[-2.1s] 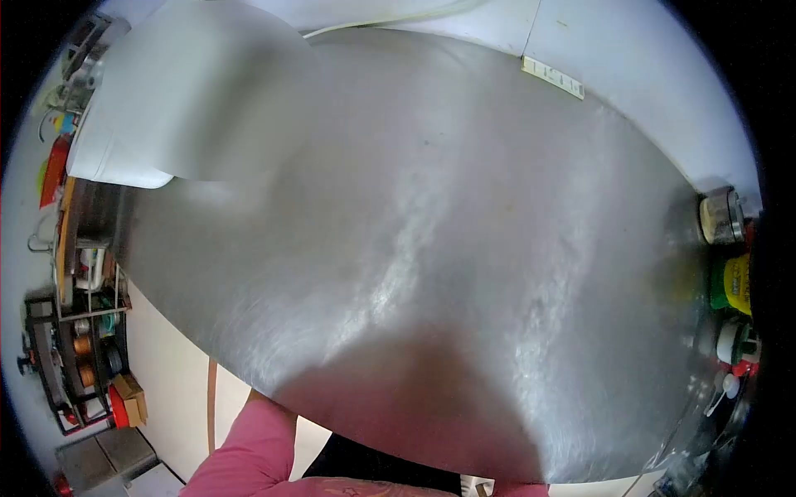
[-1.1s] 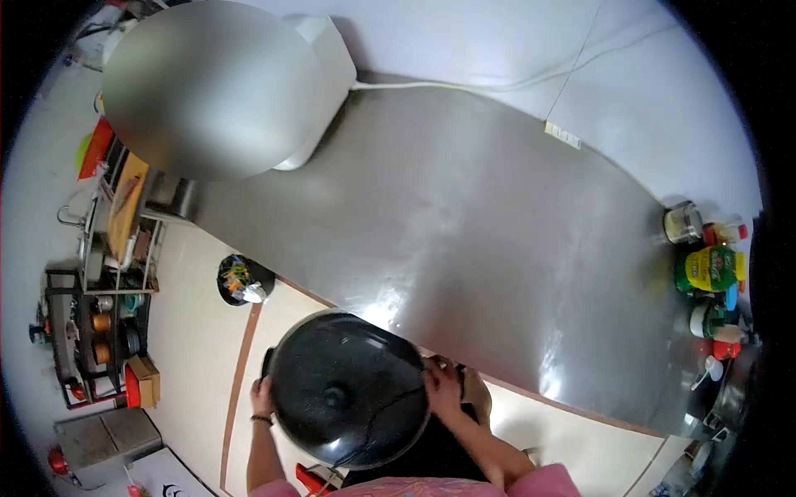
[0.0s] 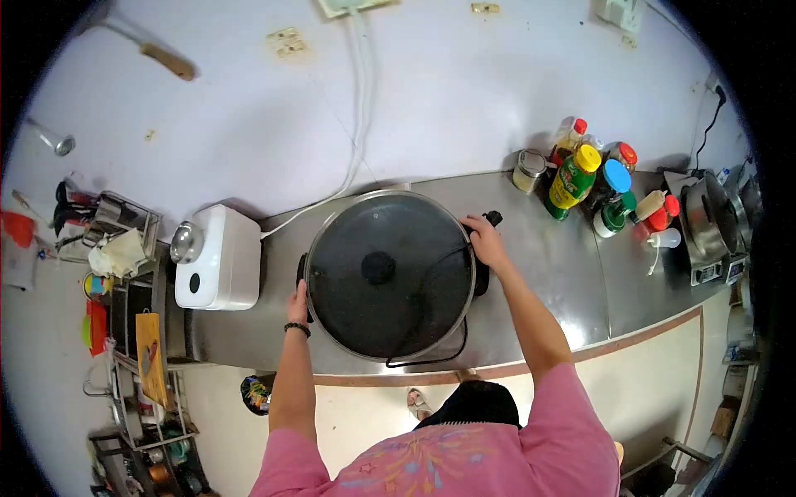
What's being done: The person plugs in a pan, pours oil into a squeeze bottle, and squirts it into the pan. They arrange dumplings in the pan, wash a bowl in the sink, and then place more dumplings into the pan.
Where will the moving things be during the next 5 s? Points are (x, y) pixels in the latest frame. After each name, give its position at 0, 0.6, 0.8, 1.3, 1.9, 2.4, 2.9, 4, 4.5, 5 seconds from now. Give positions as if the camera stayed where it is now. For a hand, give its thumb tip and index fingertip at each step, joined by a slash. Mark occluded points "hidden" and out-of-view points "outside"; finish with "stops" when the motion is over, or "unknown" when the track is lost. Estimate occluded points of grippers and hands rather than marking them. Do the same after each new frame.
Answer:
glass pan lid with black knob: (387, 273) (395, 267) (392, 268) (239, 368) (271, 383) (272, 368) (277, 405) (295, 383) (295, 394) (294, 400)
black power cord with plug: (473, 236) (500, 233) (510, 231) (545, 229) (557, 229) (557, 229) (557, 229) (659, 37) (655, 35) (649, 29)
left hand: (301, 281)/(309, 291) (389, 267)/(381, 250) (376, 262)/(372, 246) (213, 385)/(201, 374) (256, 381)/(250, 376) (259, 378)/(251, 369) (265, 414)/(258, 414) (277, 389)/(279, 392) (275, 398)/(278, 401) (280, 407)/(283, 409)
right hand: (473, 231)/(464, 220) (512, 243)/(511, 242) (512, 235)/(509, 236) (556, 243)/(556, 228) (508, 281)/(512, 269) (612, 47)/(627, 45) (576, 178)/(577, 179) (656, 40)/(652, 40) (641, 37)/(649, 44) (633, 29)/(648, 32)

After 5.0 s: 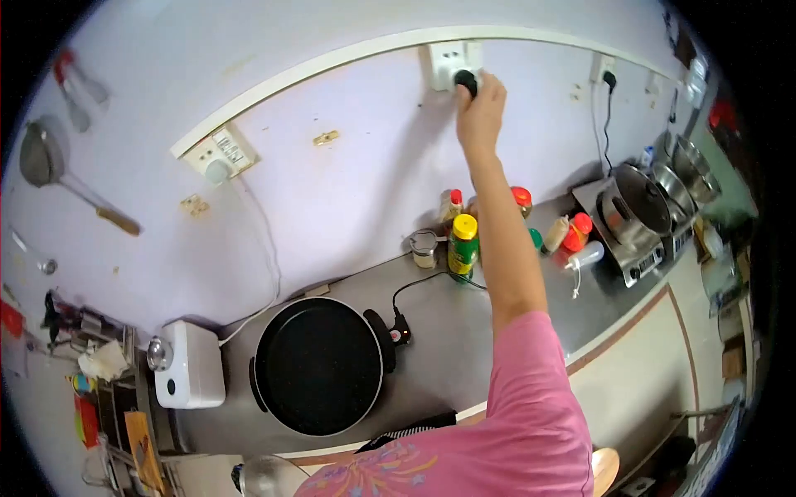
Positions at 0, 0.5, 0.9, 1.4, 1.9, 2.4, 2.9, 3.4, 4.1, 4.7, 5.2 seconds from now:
glass pan lid with black knob: (271, 477) outside (241, 449) (472, 389) (483, 360) (456, 337) (449, 333) stops
translucent squeeze bottle: (588, 255) (588, 255) (588, 255) (588, 255) (588, 255) (592, 264) (586, 374) (621, 322) (606, 325) (598, 283) hidden
white squeeze bottle nozzle cap: (573, 262) (573, 262) (573, 262) (573, 262) (573, 262) (573, 274) (582, 338) (624, 308) (618, 312) (552, 294) hidden
left hand: (259, 483)/(263, 485) outside (223, 477)/(213, 471) (476, 382)/(478, 375) (483, 364)/(484, 357) (455, 341)/(452, 328) (597, 347)/(594, 330) (617, 360)/(618, 331) (613, 324)/(612, 301) (552, 299)/(534, 293) (553, 347)/(544, 326)
right hand: (464, 86)/(482, 78) (476, 87)/(479, 75) (502, 301)/(499, 296) (573, 402)/(567, 400) (592, 308)/(595, 305) (580, 269)/(578, 257) (583, 360)/(560, 365) (610, 337)/(619, 310) (598, 339)/(596, 315) (595, 294)/(601, 277) (677, 264)/(670, 254)

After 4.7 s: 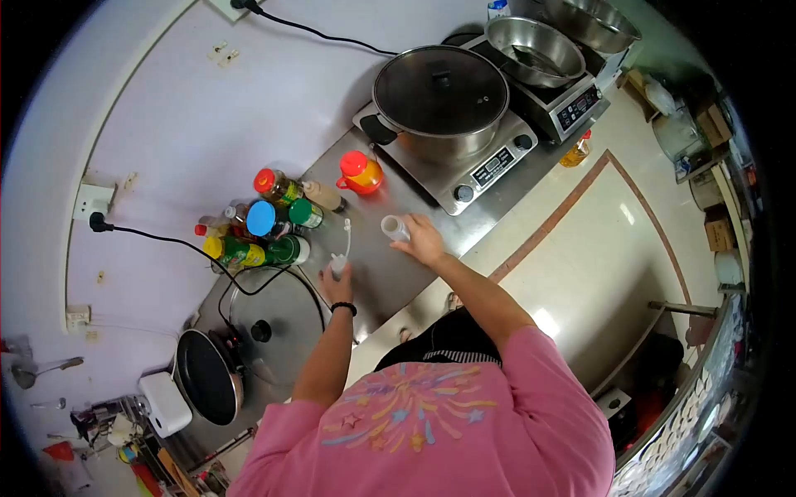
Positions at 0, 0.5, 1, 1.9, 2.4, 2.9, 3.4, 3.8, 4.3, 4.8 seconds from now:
white squeeze bottle nozzle cap: (338, 263) hidden hidden (344, 279) stops
large oil jug with green top: hidden hidden hidden hidden hidden hidden (572, 129) (553, 130) (597, 118) (657, 137)
left hand: (348, 265)/(330, 263) (366, 314)/(350, 295) (420, 324)/(420, 304) (499, 287)/(486, 279) (608, 189)/(598, 186) (622, 146)/(614, 143) (575, 141)/(566, 134) (546, 123)/(544, 120) (600, 119)/(599, 119) (643, 125)/(648, 135)
right hand: (395, 245)/(401, 218) (360, 254)/(352, 232) (237, 278)/(243, 256) (629, 367)/(630, 367) (665, 279)/(664, 280) (663, 196)/(662, 197) (643, 168)/(641, 168) (638, 173)/(636, 173) (636, 175)/(634, 176) (662, 149)/(660, 151)

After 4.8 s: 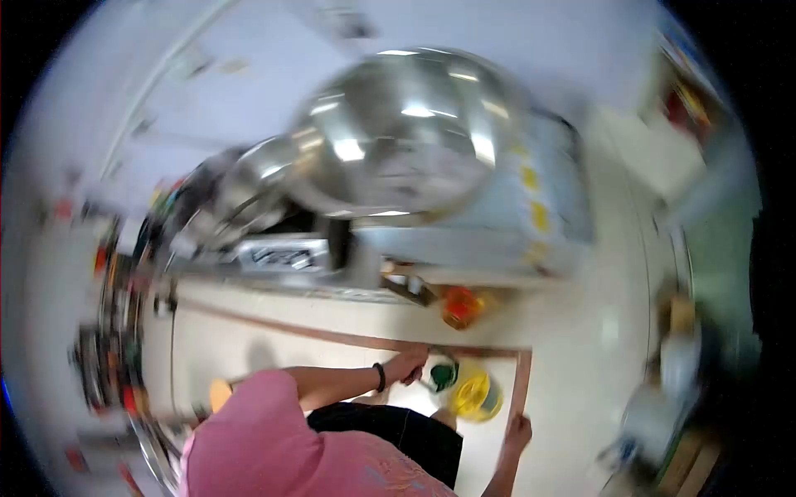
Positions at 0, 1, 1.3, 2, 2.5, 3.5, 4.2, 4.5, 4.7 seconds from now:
large oil jug with green top: (470, 391) (130, 345) (124, 296) (151, 267) (154, 267) (154, 272) (167, 276) stops
left hand: (427, 354)/(422, 370) (111, 321)/(115, 329) (111, 288)/(113, 295) (138, 261)/(138, 255) (137, 259)/(139, 254) (173, 279)/(179, 274) (171, 290)/(181, 291) (157, 303)/(168, 306) (155, 300)/(166, 303)
right hand: (514, 414)/(510, 411) (160, 345)/(162, 343) (140, 290)/(141, 288) (131, 258)/(134, 250) (130, 261)/(128, 258) (100, 257)/(105, 248) (147, 265)/(150, 248) stops

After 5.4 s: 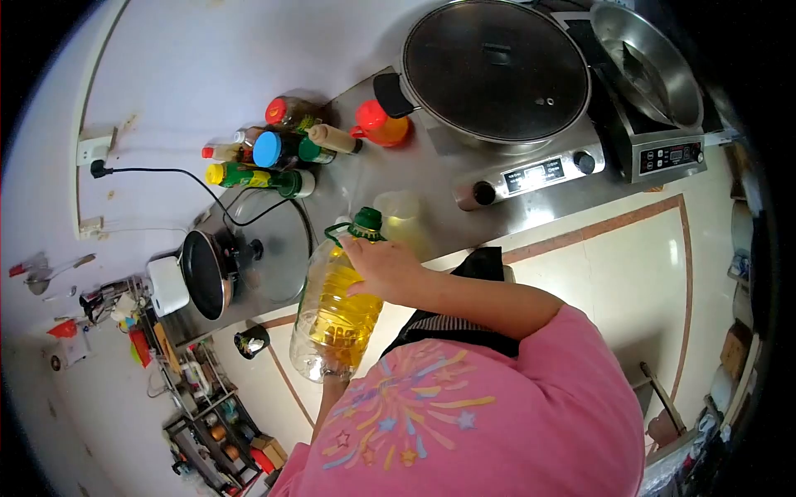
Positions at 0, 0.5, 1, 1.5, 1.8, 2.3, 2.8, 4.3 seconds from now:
large oil jug with green top: (338, 304) (337, 303) (331, 303) (327, 304) (324, 304) (321, 305) (317, 307) (314, 309)
left hand: (309, 342)/(330, 330) (304, 341)/(327, 328) (297, 339)/(324, 326) (293, 342)/(317, 328) (287, 343)/(312, 330) (281, 342)/(307, 331) stops

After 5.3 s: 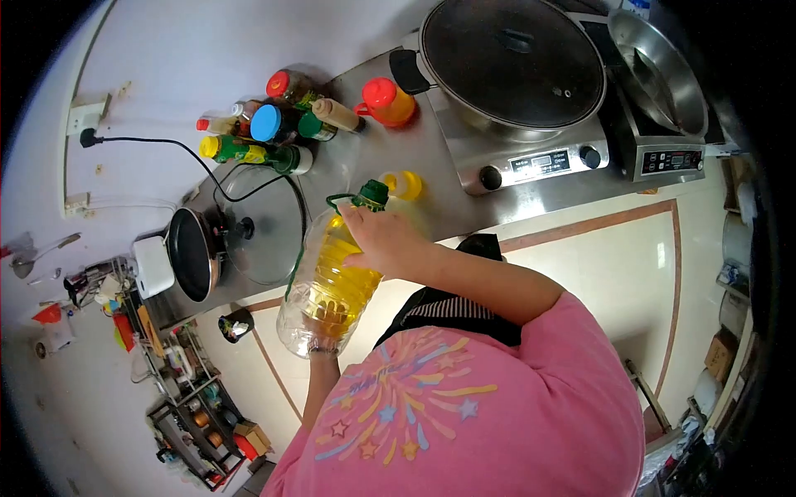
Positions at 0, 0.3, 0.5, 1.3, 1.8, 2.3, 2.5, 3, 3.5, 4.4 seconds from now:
white squeeze bottle nozzle cap: hidden hidden (283, 257) hidden hidden hidden hidden hidden hidden (379, 191)
large oil jug with green top: (333, 277) (348, 269) (386, 282) (556, 226) stops
left hand: (301, 311)/(324, 298) (336, 291)/(353, 287) (354, 273)/(370, 272) (336, 204)/(322, 203) (318, 202)/(315, 204) (321, 200)/(317, 201) (313, 201)/(308, 201) (314, 200)/(307, 200) (314, 201)/(307, 201) (381, 195)/(362, 176)
right hand: (350, 262)/(345, 207) (348, 259)/(339, 207) (404, 336)/(391, 279) (561, 238)/(562, 237) (570, 228)/(572, 226) (562, 224)/(571, 218) (563, 224)/(575, 224) (563, 232)/(568, 225) (566, 231)/(570, 232) (443, 237)/(447, 210)

